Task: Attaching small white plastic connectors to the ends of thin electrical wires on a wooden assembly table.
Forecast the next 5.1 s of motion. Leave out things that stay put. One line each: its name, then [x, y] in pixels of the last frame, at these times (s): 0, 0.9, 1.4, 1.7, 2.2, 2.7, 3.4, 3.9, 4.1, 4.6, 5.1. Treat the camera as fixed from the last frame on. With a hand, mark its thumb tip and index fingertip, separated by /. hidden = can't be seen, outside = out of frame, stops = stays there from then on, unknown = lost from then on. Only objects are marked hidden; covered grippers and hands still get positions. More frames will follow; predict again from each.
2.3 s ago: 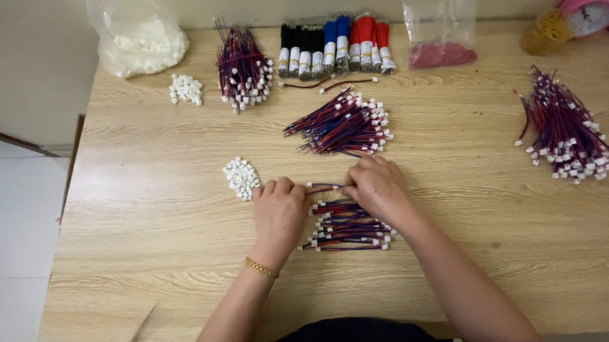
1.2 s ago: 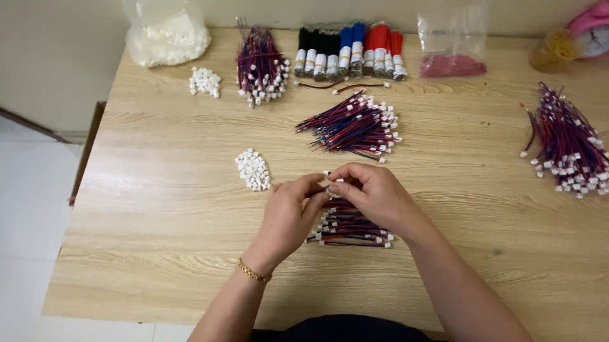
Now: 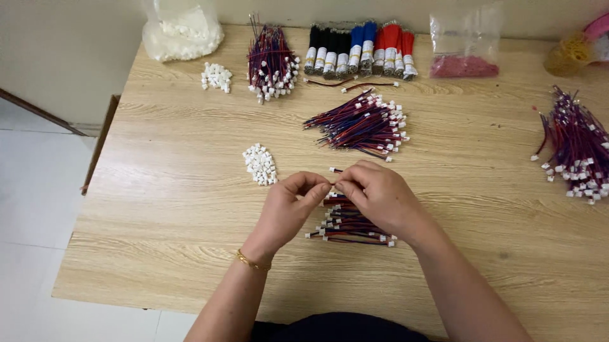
red and blue wire pair: [334, 184] [334, 195] [344, 188] [344, 188] [334, 192] [334, 194] [349, 187] [359, 183] [357, 182] [355, 186] [347, 191]
red and blue wire pair: hidden hidden [211, 176] [211, 176] [210, 185] [413, 178] [585, 126] hidden hidden hidden hidden
left hand: [328, 187]/[329, 187] [321, 191]/[322, 188] [276, 180]/[275, 178] [258, 180]/[257, 177] [221, 211]/[210, 211] [315, 217]/[314, 220] [333, 199]/[336, 194] [350, 185]/[353, 180] [345, 185]/[349, 185] [329, 178]/[337, 172] [327, 183]/[335, 179]
right hand: [339, 185]/[337, 185] [339, 196]/[339, 194] [346, 191]/[343, 192] [345, 190]/[344, 193] [337, 195]/[335, 195] [330, 202]/[331, 191] [553, 135]/[548, 141] [368, 183]/[363, 187] [366, 181]/[362, 184] [360, 187]/[357, 188] [352, 192]/[355, 193]

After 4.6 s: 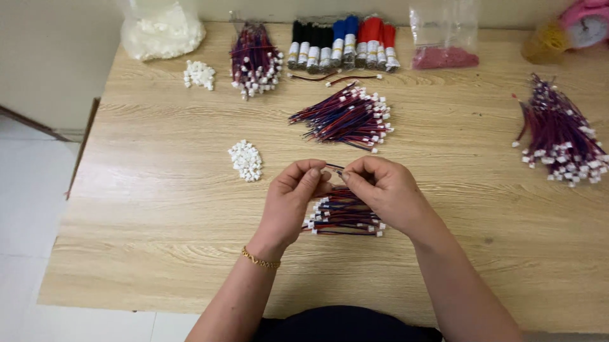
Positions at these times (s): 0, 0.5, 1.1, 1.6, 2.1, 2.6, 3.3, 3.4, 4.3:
red and blue wire pair: [342, 177] [333, 182] [336, 185] stops
small white plastic connector: [323, 172] [322, 177] [324, 180] [326, 183] [325, 182] [324, 180] [328, 182] stops
left hand: [316, 170]/[323, 164] [314, 176]/[322, 171] [317, 176]/[325, 173] [318, 178]/[326, 175] [317, 178]/[326, 176] [315, 176]/[323, 173] [319, 177]/[326, 173] [319, 177]/[326, 174] [324, 181]/[330, 177]

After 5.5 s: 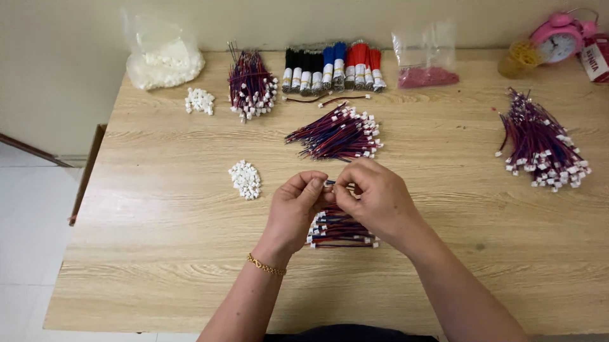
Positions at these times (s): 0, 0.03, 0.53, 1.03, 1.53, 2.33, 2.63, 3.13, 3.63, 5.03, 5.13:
red and blue wire pair: [333, 185] [333, 183] [325, 178] [327, 176] [324, 168] [329, 200] [338, 212] [338, 212] hidden hidden hidden
red and blue wire pair: hidden hidden hidden hidden [341, 156] [341, 156] [344, 160] [348, 159] [378, 165] [337, 181] [337, 181]
small white plastic connector: [325, 183] [325, 182] [319, 178] [324, 175] [322, 163] hidden hidden hidden hidden hidden hidden
bunch of wires with connectors on both ends: [342, 228] [342, 228] [342, 228] [342, 228] [342, 228] [335, 224] [342, 241] stops
left hand: [319, 180]/[324, 178] [318, 179]/[324, 176] [312, 174]/[318, 172] [318, 175]/[322, 171] [315, 164]/[320, 159] [316, 192]/[314, 189] [320, 196]/[321, 192] [318, 188]/[320, 178] [367, 175]/[376, 165] [326, 184]/[330, 183] [328, 185]/[331, 184]
right hand: [334, 187]/[341, 190] [334, 186]/[340, 189] [330, 176]/[336, 182] [330, 174]/[335, 182] [324, 168]/[330, 171] [347, 208]/[342, 205] [368, 177]/[367, 170] [372, 170]/[378, 161] [371, 172]/[370, 163] [345, 183]/[344, 185] [344, 182]/[344, 184]

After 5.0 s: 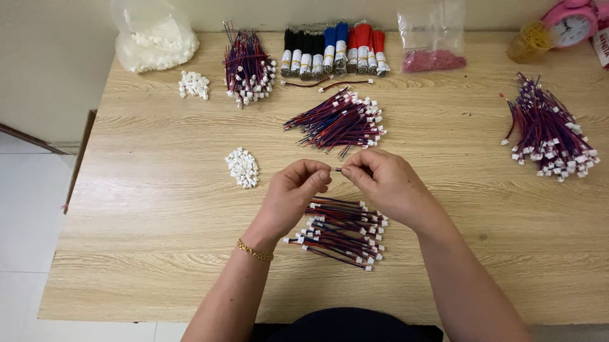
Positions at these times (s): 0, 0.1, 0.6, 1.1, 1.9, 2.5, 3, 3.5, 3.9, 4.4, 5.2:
red and blue wire pair: [340, 170] [340, 171] [330, 176] [334, 172] [338, 176] [336, 181] [341, 182] [341, 181] [341, 180] [341, 166] [341, 154]
small white plastic connector: hidden hidden hidden hidden hidden [325, 179] [331, 180] [330, 181] [332, 180] [329, 166] [335, 156]
left hand: [327, 173]/[330, 172] [329, 173]/[331, 173] [327, 176]/[328, 175] [261, 179]/[250, 171] [266, 177]/[264, 171] [330, 184]/[324, 176] [327, 183]/[326, 177] [327, 184]/[329, 175] [328, 181]/[330, 173] [328, 169]/[330, 161] [334, 157]/[337, 148]
right hand: [346, 171]/[346, 174] [345, 171]/[345, 173] [341, 177]/[337, 173] [344, 178]/[343, 177] [343, 181]/[342, 180] [342, 186]/[345, 189] [343, 185]/[347, 187] [343, 185]/[347, 189] [345, 181]/[349, 184] [342, 169]/[344, 171] [344, 156]/[344, 158]

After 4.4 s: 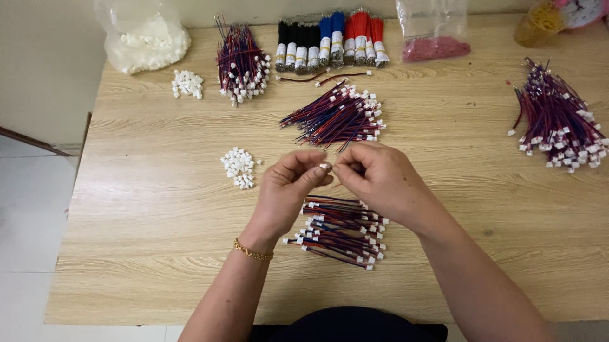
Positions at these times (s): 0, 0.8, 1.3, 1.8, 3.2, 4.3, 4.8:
red and blue wire pair: [335, 168] [336, 156] [328, 149] [333, 149] [345, 198] stops
red and blue wire pair: hidden hidden hidden hidden [346, 146] [350, 144] [346, 133]
small white plastic connector: [325, 166] [331, 155] [319, 146] [324, 148] hidden hidden hidden
left hand: [324, 169]/[326, 160] [330, 156]/[334, 147] [316, 147]/[320, 139] [319, 151]/[323, 142] [320, 185]/[322, 180] [322, 174]/[326, 167] [329, 150]/[327, 130]
right hand: [338, 170]/[340, 172] [339, 156]/[340, 158] [332, 154]/[335, 155] [340, 149]/[346, 155] [372, 122]/[371, 114] [361, 121]/[356, 112] [366, 124]/[359, 110]

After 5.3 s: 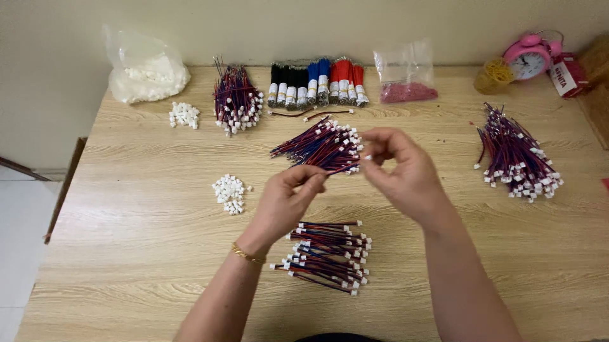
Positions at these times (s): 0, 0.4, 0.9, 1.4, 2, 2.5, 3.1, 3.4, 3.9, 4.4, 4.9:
red and blue wire pair: [344, 167] [325, 173] [319, 175] [317, 176] [326, 181] [321, 184] stops
left hand: [322, 179]/[328, 177] [307, 181]/[314, 182] [312, 180]/[315, 175] [308, 178]/[311, 178] [297, 188]/[296, 179] [250, 188]/[250, 189] [298, 172]/[305, 163] [301, 179]/[306, 172] [300, 179]/[304, 171] [306, 181]/[310, 175] [310, 180]/[310, 177]
right hand: [362, 165]/[363, 136] [343, 166]/[338, 157] [327, 181]/[325, 184] [325, 179]/[325, 180] [328, 185]/[328, 182] [324, 185]/[323, 183] stops

